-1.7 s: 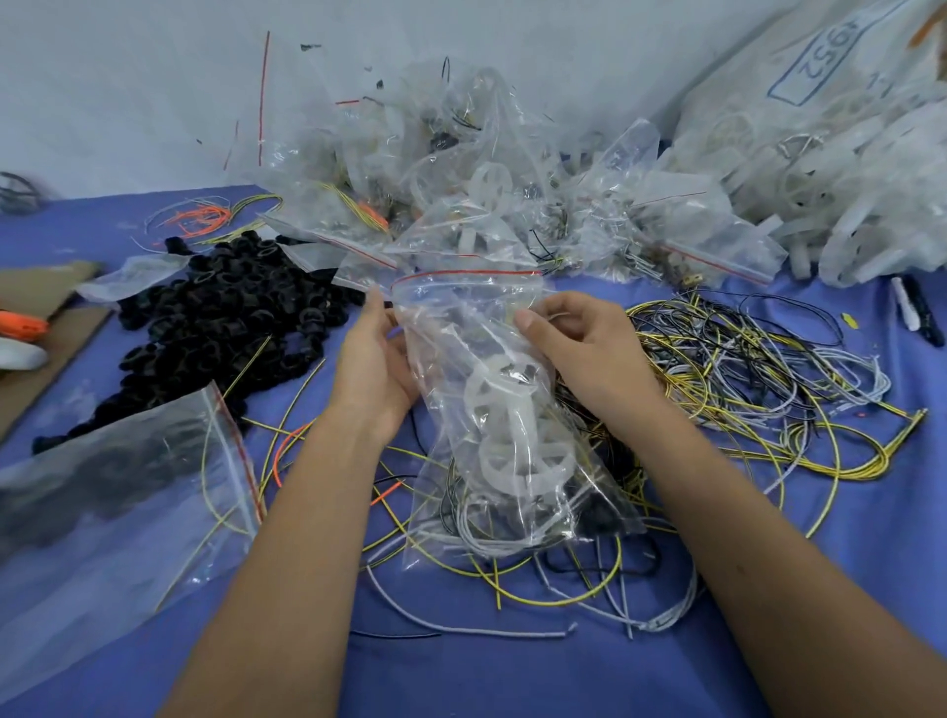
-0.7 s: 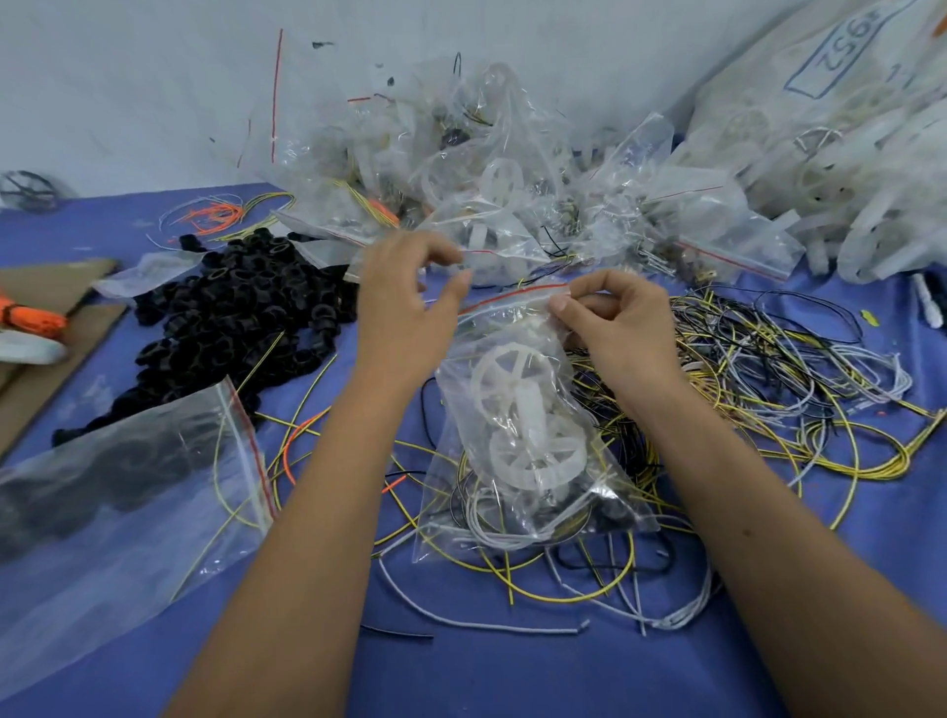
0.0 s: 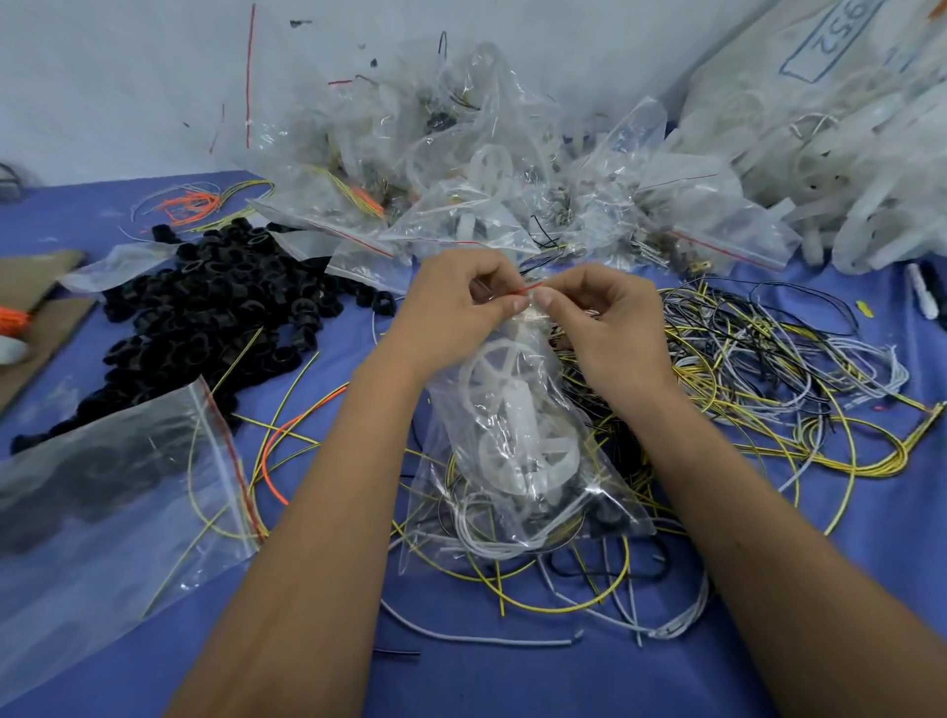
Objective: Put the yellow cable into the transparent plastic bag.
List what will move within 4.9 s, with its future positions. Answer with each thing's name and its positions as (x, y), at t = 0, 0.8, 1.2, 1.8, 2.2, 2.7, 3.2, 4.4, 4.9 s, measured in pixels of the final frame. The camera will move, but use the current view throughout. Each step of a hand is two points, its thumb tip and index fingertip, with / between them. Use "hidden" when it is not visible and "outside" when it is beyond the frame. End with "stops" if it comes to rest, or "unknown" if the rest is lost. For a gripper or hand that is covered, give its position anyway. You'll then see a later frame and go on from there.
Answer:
left hand: (518, 304)/(516, 300) (520, 307)/(515, 309) (518, 308)/(518, 306) (503, 317)/(503, 315) (517, 317)/(515, 312) (517, 316)/(511, 315) (511, 326)/(514, 319) (507, 326)/(506, 323) (508, 330)/(504, 327)
right hand: (537, 293)/(537, 295) (540, 293)/(540, 301) (533, 300)/(529, 303) (533, 302)/(531, 307) (530, 306)/(524, 305) (530, 301)/(526, 297) (524, 314)/(520, 307) (514, 320)/(515, 313) (514, 323)/(519, 321)

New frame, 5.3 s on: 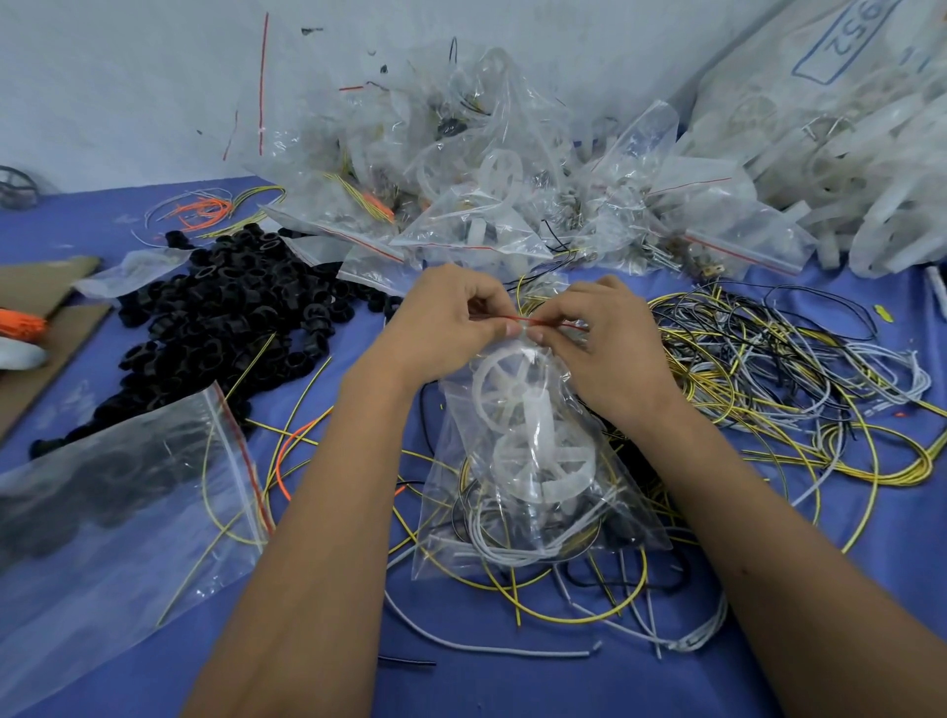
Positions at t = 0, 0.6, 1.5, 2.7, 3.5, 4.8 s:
clear zip bag of white wheels and cables: (534, 438) (534, 439) (535, 438) (533, 437) (535, 434) (532, 403)
left hand: (512, 333)/(512, 330) (515, 332)/(515, 326) (518, 335)/(511, 327) (508, 314)/(501, 309) (512, 315)/(515, 303) (490, 346)/(506, 356)
right hand: (529, 329)/(532, 327) (534, 328)/(536, 330) (529, 330)/(529, 330) (532, 325)/(536, 324) (533, 322)/(540, 327) (602, 246)/(576, 298)

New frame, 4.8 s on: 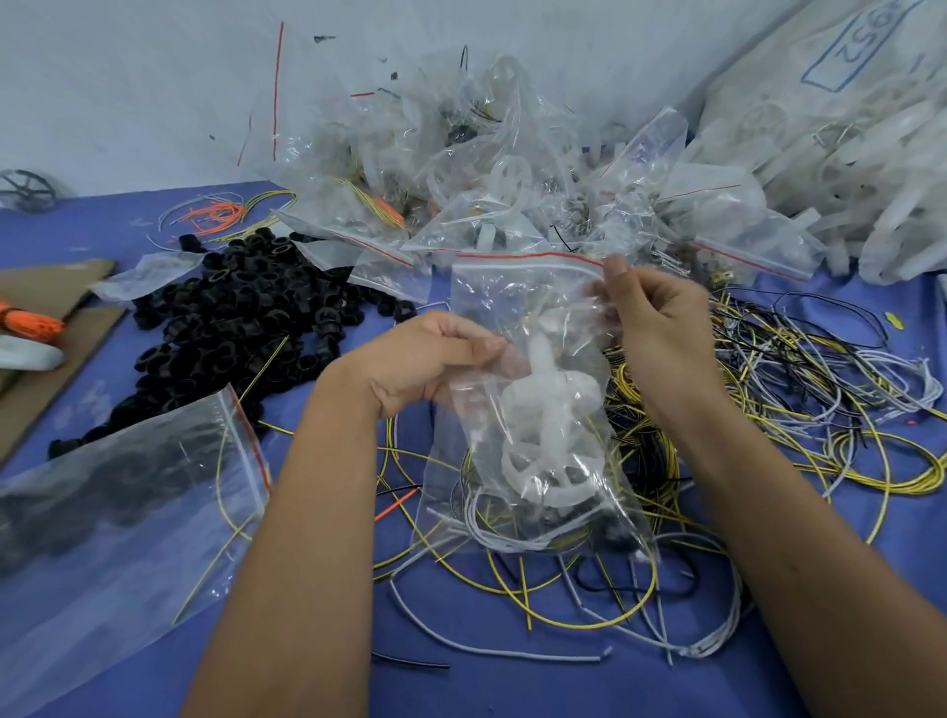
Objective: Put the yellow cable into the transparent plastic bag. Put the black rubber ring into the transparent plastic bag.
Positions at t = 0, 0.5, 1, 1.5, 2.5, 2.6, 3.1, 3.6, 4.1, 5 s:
clear zip bag of white wheels and cables: (542, 407) (510, 308) (492, 47) (487, 92) stops
clear zip bag with red strip: (126, 533) (126, 533) (126, 533) (87, 569) (397, 396) (392, 396) (398, 399) (373, 409) (388, 369) (420, 377)
black rubber ring: hidden hidden (474, 316) (474, 316) (474, 316) (474, 316) (474, 316) (474, 316) (474, 316) (529, 280)
left hand: (501, 350)/(517, 361) (440, 259)/(471, 283) (318, 103)/(369, 127) (167, 262)/(227, 279) (436, 328)/(436, 370) (453, 327)/(439, 369) (409, 339)/(423, 369) (471, 364)/(432, 362) (385, 355)/(369, 342) (473, 335)/(468, 366)
right hand: (613, 252)/(587, 303) (508, 328)/(509, 304) (448, 50)/(451, 59) (222, 459)/(315, 447) (488, 363)/(496, 340) (474, 369)/(485, 337) (491, 345)/(498, 361) (476, 393)/(478, 357) (514, 302)/(508, 300) (534, 288)/(525, 265)

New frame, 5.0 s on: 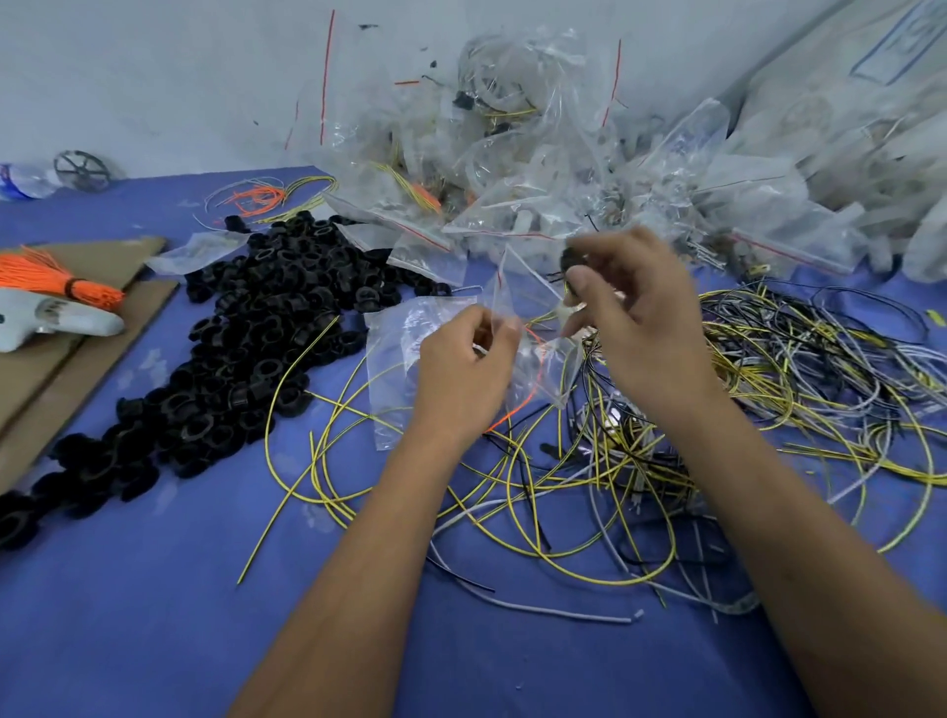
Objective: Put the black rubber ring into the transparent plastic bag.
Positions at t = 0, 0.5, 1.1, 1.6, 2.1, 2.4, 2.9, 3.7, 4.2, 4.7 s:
clear zip bag with red strip: (459, 355) (431, 358) (430, 361) (435, 376) (437, 375) stops
black rubber ring: (574, 262) hidden hidden (432, 388) stops
coiled black cable: hidden hidden hidden (637, 327) (637, 327) (638, 330) (640, 304) (604, 300) (541, 200) (456, 211)
left hand: (514, 314)/(507, 345) (532, 317)/(520, 307) (526, 284)/(520, 293) (540, 331)/(534, 342) (541, 335)/(538, 347) (543, 339)/(538, 348) (615, 279)/(613, 285) (581, 286)/(585, 286) (504, 205)/(508, 200) (435, 231)/(459, 232)
right hand: (577, 270)/(570, 248) (533, 349)/(525, 338) (520, 297)/(465, 317) (675, 271)/(671, 279) (688, 292)/(677, 309) (646, 322)/(662, 326) (654, 302)/(664, 304) (635, 299)/(653, 309) (711, 306)/(711, 315) (771, 304)/(780, 295)

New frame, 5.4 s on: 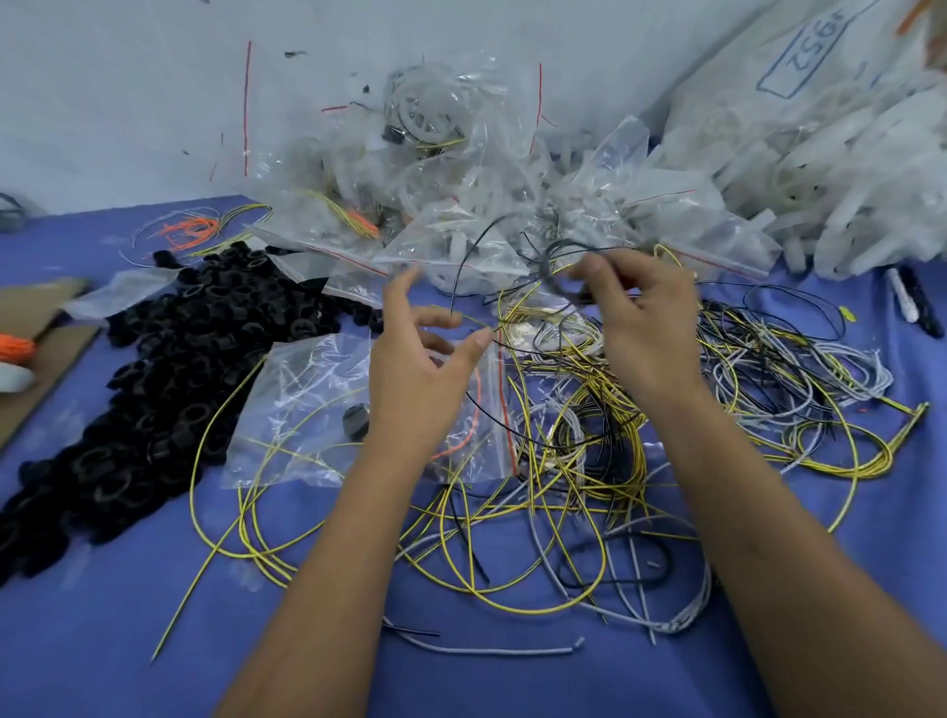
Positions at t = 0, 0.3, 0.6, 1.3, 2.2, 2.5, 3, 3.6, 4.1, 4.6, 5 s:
clear zip bag with red strip: (367, 412) (368, 413) (396, 396) (334, 402) (375, 388) (361, 390) (358, 388) (353, 381) (387, 345) (377, 334) (407, 306)
black rubber ring: (357, 422) (357, 422) (384, 408) (336, 411) hidden hidden hidden hidden hidden hidden hidden
coiled black cable: (567, 266) (672, 220) (658, 225) (551, 305) (497, 387) (487, 384) (480, 391) (479, 409) (482, 412) (477, 369) (469, 379)
left hand: (485, 328)/(433, 275) (520, 377)/(479, 371) (529, 339)/(527, 351) (460, 356)/(433, 362) (484, 351)/(476, 367) (471, 342)/(469, 364) (458, 322)/(453, 346) (467, 341)/(461, 361) (478, 375)/(468, 377) (458, 345)/(439, 361) (463, 336)/(455, 364)
right hand: (587, 259)/(567, 278) (673, 237)/(650, 245) (642, 241)/(621, 244) (551, 289)/(540, 284) (506, 348)/(507, 357) (491, 357)/(470, 349) (488, 372)/(471, 363) (498, 377)/(494, 392) (485, 382)/(471, 381) (502, 351)/(501, 335) (468, 365)/(455, 350)

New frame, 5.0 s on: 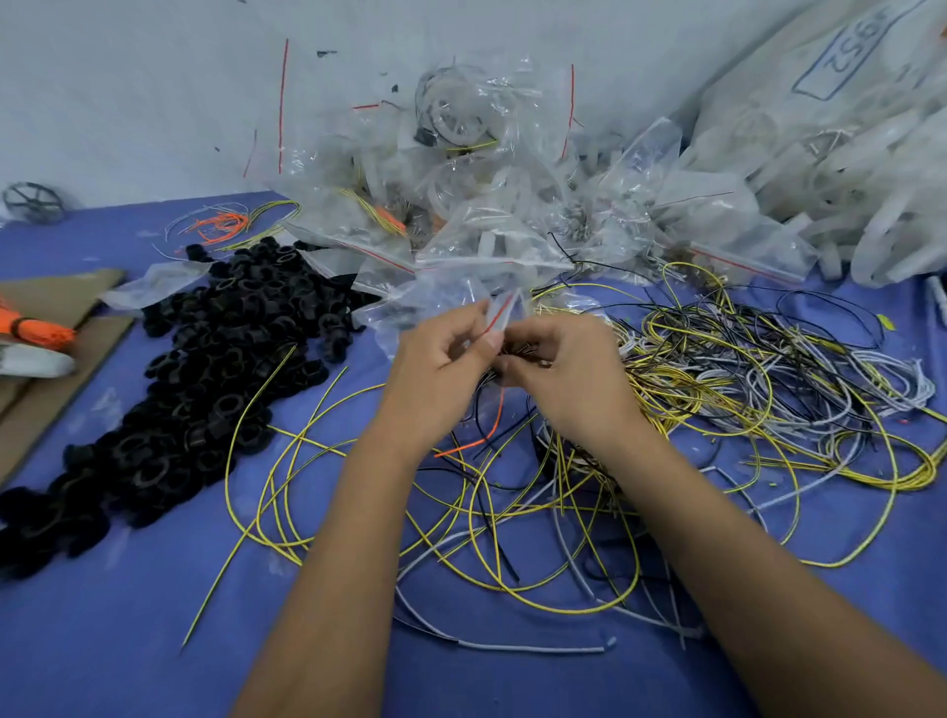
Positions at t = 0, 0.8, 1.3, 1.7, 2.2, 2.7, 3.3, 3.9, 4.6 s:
clear zip bag with red strip: (444, 303) (465, 294) (429, 307) (451, 377) (454, 381) (425, 391) (408, 393) stops
coiled black cable: (500, 378) (472, 350) (456, 360) (443, 368) (428, 377) (399, 386) (360, 398) stops
coiled yellow cable: hidden hidden hidden hidden hidden hidden (644, 363) (622, 350) (658, 282)
left hand: (497, 334)/(489, 362) (438, 339)/(436, 354) (487, 342)/(474, 350) (510, 302)/(512, 346) (341, 299)/(374, 315) (439, 313)/(451, 356) (460, 310)/(442, 326) (591, 372)/(566, 334) (579, 398)/(577, 360)
right hand: (498, 363)/(486, 348) (508, 347)/(505, 326) (477, 397)/(440, 365) (502, 393)/(493, 391) (452, 356)/(432, 361) (423, 351)/(407, 365) (661, 320)/(675, 348) (623, 354)/(620, 328) (701, 278)/(691, 261)

